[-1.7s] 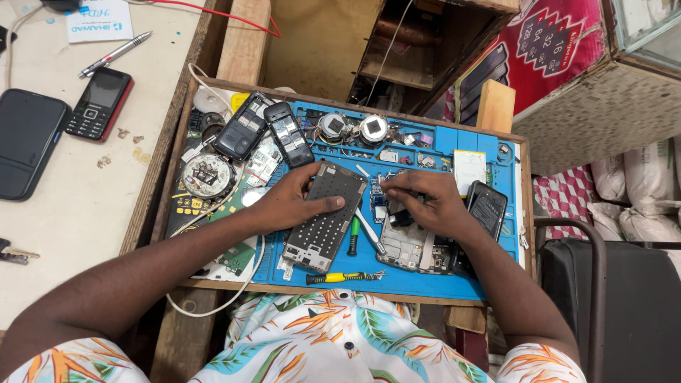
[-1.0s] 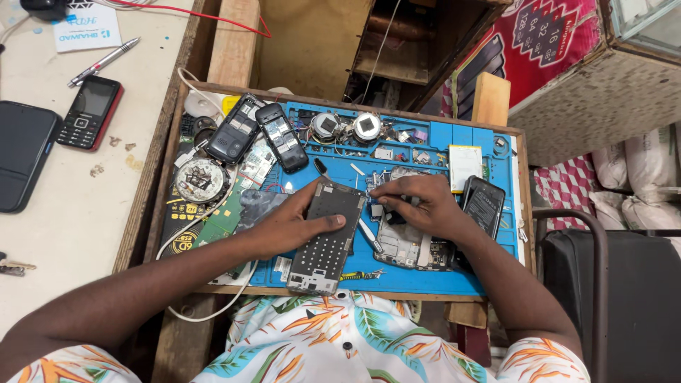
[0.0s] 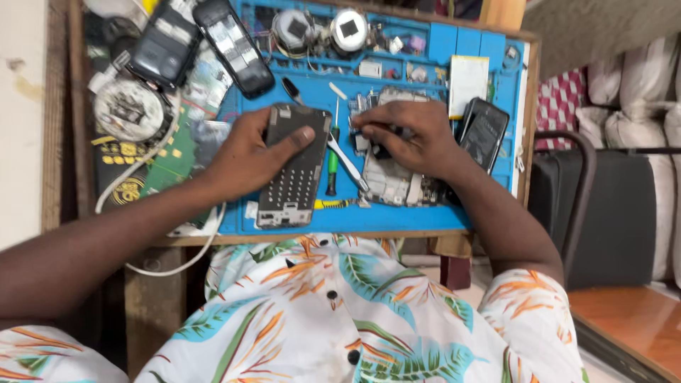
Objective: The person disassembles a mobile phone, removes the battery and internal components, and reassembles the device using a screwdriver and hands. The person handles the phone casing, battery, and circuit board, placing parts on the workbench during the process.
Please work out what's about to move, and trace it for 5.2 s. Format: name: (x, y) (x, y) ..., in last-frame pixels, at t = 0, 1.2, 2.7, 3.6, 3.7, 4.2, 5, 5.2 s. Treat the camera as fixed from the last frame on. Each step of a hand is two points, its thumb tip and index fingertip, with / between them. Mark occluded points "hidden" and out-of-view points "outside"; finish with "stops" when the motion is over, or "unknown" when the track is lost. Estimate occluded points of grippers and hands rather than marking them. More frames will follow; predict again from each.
dark perforated phone midframe plate: (293, 167) (298, 171) (329, 154) (326, 167) (323, 165) stops
left hand: (310, 137)/(312, 133) (315, 143)/(314, 141) (319, 168)/(315, 109) (327, 167)/(337, 123) (327, 167)/(336, 123) (326, 169)/(337, 125) (325, 169)/(332, 123) (323, 170)/(330, 125)
right hand: (367, 133)/(362, 123) (356, 138)/(343, 128) (342, 139)/(342, 131) (320, 142)/(322, 135) (321, 141)/(324, 134) (316, 146)/(323, 145) (315, 148)/(320, 146) (315, 151)/(319, 151)

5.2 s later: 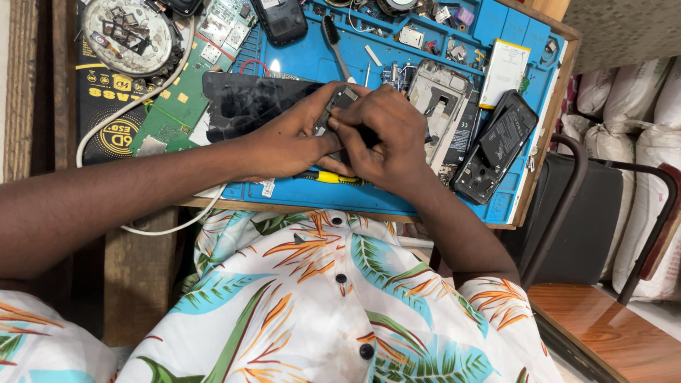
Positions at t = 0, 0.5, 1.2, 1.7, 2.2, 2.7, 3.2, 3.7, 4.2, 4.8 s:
dark perforated phone midframe plate: (340, 130) (338, 127) (336, 126) (335, 129) (337, 124) (338, 134) (337, 131) (342, 130) (338, 133) (366, 151)
left hand: (340, 139)/(354, 87) (348, 138)/(355, 85) (349, 138)/(358, 83) (351, 138)/(363, 87) (348, 138)/(361, 87) (351, 139)/(365, 97) (347, 140)/(363, 96) (349, 138)/(363, 96) (347, 144)/(360, 99) (355, 139)/(364, 91)
right hand: (339, 117)/(345, 118) (349, 102)/(354, 91) (344, 104)/(349, 91) (342, 106)/(346, 94) (347, 101)/(351, 90) (347, 102)/(351, 93) (342, 108)/(346, 97) (347, 101)/(348, 92) (346, 112)/(345, 100) (361, 106)/(359, 83)

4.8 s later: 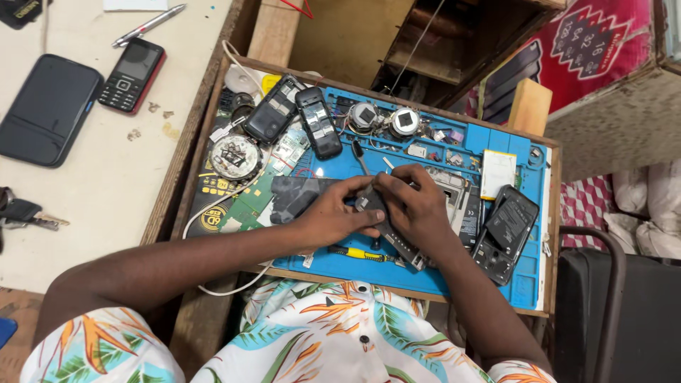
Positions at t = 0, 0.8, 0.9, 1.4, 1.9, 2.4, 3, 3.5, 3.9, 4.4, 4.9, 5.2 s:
dark perforated phone midframe plate: (389, 226) (385, 227) (389, 224) (386, 225) (386, 224) (380, 216) (386, 219) (382, 217) (380, 212) (385, 218) stops
right hand: (383, 194)/(380, 178) (379, 193)/(374, 180) (381, 190)/(376, 179) (379, 189)/(376, 180) (381, 186)/(382, 177) (375, 193)/(377, 187) (382, 191)/(383, 182) (383, 191)/(385, 183) (372, 199)/(376, 196) (392, 181)/(397, 181) (382, 189)/(388, 188) (392, 182)/(399, 183)

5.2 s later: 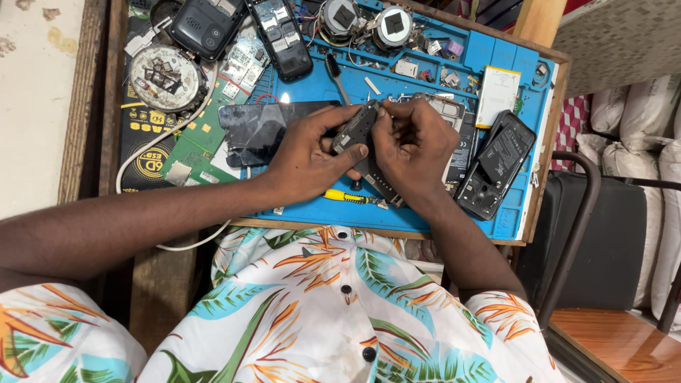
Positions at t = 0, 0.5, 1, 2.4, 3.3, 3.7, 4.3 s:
dark perforated phone midframe plate: (371, 154) (368, 154) (369, 153) (357, 141) (366, 125) (381, 120) (379, 137)
left hand: (363, 150)/(371, 109) (364, 150)/(373, 108) (363, 149)/(372, 110) (354, 152)/(368, 112) (362, 153)/(371, 99) (356, 142)/(367, 82) (356, 169)/(374, 82)
right hand: (382, 110)/(390, 112) (374, 113)/(381, 112) (373, 112)/(384, 115) (356, 134)/(364, 131) (364, 128)/(366, 121) (390, 120)/(392, 112) (381, 121)/(377, 106)

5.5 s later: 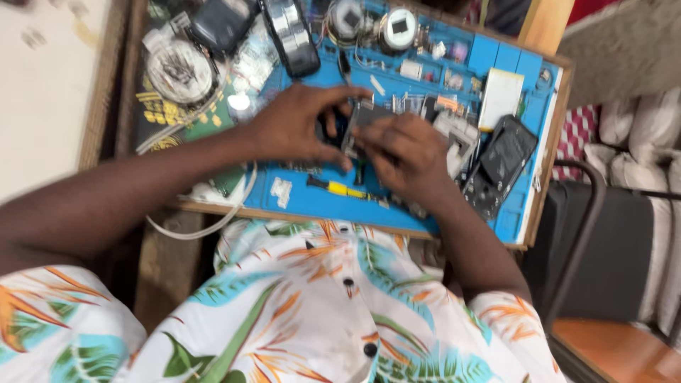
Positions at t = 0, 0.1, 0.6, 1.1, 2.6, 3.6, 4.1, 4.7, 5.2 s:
dark perforated phone midframe plate: (372, 130) (372, 132) (370, 134) (367, 135) (360, 139) (361, 141) (367, 143) (359, 146) (388, 144)
left hand: (343, 174)/(368, 95) (342, 171)/(368, 95) (338, 163)/(367, 98) (338, 163)/(368, 101) (339, 165)/(362, 108) (339, 172)/(362, 114) (337, 171)/(359, 116) (338, 174)/(360, 120) (338, 166)/(365, 112)
right hand: (365, 143)/(360, 132) (363, 139)/(361, 129) (359, 133)/(362, 121) (352, 137)/(357, 130) (351, 139)/(352, 131) (352, 156)/(350, 150) (350, 154)/(347, 149) (358, 133)/(354, 124) (354, 171)/(344, 163)

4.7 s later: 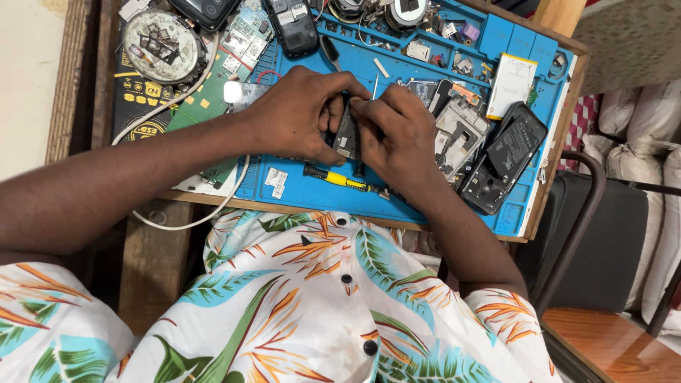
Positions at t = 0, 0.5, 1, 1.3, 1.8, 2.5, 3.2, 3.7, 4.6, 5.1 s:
dark perforated phone midframe plate: (360, 131) (392, 129) (377, 121) (379, 121) (375, 119) (371, 118) (369, 119) (369, 116) (377, 123) (377, 135)
left hand: (336, 160)/(363, 101) (336, 152)/(369, 93) (337, 150)/(379, 81) (339, 152)/(381, 78) (337, 153)/(378, 80) (340, 151)/(376, 80) (336, 152)/(376, 81) (338, 154)/(381, 75) (334, 149)/(371, 68) (310, 139)/(351, 67)
right hand: (360, 116)/(356, 107) (354, 158)/(344, 148) (360, 140)/(351, 130) (361, 147)/(353, 134) (361, 149)/(354, 139) (362, 151)/(355, 142) (363, 149)/(356, 140) (360, 148)/(355, 135) (371, 128)/(375, 113) (383, 113)/(383, 102)

